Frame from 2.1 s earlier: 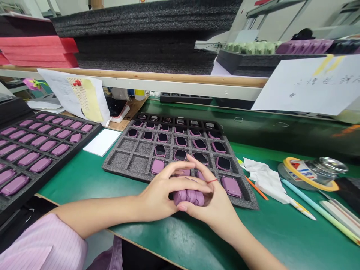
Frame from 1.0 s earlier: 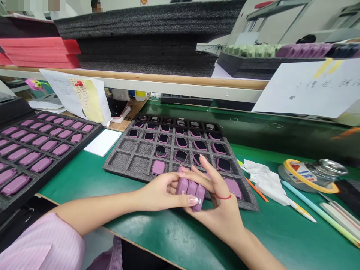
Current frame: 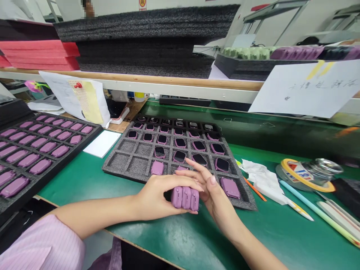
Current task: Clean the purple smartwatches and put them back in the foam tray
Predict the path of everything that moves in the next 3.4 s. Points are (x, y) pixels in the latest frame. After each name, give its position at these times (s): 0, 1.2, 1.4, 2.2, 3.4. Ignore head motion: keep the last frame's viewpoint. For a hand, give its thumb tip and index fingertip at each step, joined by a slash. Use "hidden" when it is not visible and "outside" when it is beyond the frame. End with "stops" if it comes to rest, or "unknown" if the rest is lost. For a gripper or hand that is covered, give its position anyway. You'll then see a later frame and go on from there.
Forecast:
stack of purple smartwatches: (185, 198) (189, 195) (189, 195) (179, 192) (177, 189)
left hand: (201, 215)/(203, 190) (180, 179)/(196, 164) (166, 160)/(180, 153) (195, 189)/(194, 187) (178, 170)/(193, 183)
right hand: (208, 174)/(185, 160) (175, 198)/(200, 155) (177, 199)/(205, 158) (174, 200)/(183, 162) (210, 181)/(210, 179)

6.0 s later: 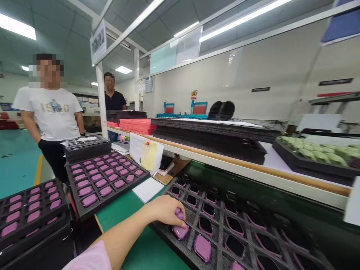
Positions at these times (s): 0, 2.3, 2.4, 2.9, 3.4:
stack of purple smartwatches: (179, 215) (198, 217) (198, 215) (203, 228) (210, 242)
purple smartwatch: hidden hidden (330, 246) (309, 247) (279, 248)
left hand: (184, 229)/(184, 221) (220, 220)/(208, 233) (217, 214)/(208, 230) (208, 209)/(219, 233) (212, 215)/(222, 254)

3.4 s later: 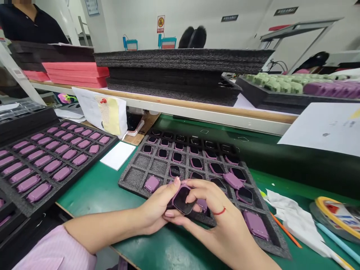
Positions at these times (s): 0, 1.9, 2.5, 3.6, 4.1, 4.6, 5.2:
stack of purple smartwatches: (181, 200) (181, 197) (168, 190) (164, 189) (180, 237) (187, 230) (185, 197)
purple smartwatch: hidden hidden (185, 199) (187, 198) (175, 159) (135, 178) (135, 178)
left hand: (183, 175)/(191, 202) (180, 176)/(196, 190) (181, 176)/(183, 191) (187, 183)/(175, 192) outside/(197, 261) (207, 258)/(198, 264) (185, 180)/(195, 198)
right hand: (178, 209)/(188, 201) (199, 220)/(186, 211) (182, 207)/(188, 183) (190, 197)/(180, 179) (167, 165)/(172, 154) (148, 170)/(149, 161) (186, 202)/(190, 204)

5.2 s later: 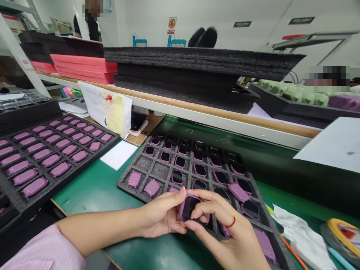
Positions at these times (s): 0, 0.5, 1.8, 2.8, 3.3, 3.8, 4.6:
clear protective screen film: (190, 208) (192, 211) (190, 207) (194, 182) (216, 192) (191, 207) hidden
left hand: (190, 190)/(200, 210) (187, 186)/(193, 211) (187, 182)/(211, 209) (190, 184)/(215, 213) (186, 185)/(207, 207) (185, 187)/(201, 208) (188, 181)/(198, 202)
right hand: (190, 214)/(194, 217) (198, 208)/(196, 212) (191, 211)/(186, 196) (219, 190)/(206, 181) (227, 214)/(228, 207) (191, 231)/(188, 219) (187, 219)/(188, 194)

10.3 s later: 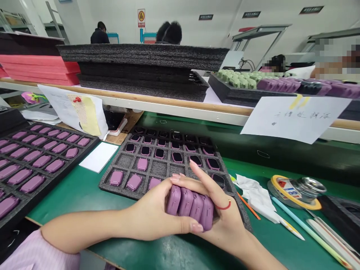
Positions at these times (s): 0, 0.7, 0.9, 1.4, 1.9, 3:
stack of purple smartwatches: (190, 207) (185, 201) (183, 199) (181, 199) (184, 199) (185, 200)
left hand: (205, 226)/(200, 193) (204, 229)/(189, 180) (203, 227)/(185, 181) (204, 235)/(188, 187) (203, 233)/(187, 186) (205, 236)/(188, 186)
right hand: (175, 216)/(191, 163) (180, 216)/(180, 181) (185, 214)/(181, 182) (199, 204)/(191, 207) (214, 199)/(207, 201) (218, 198)/(216, 198)

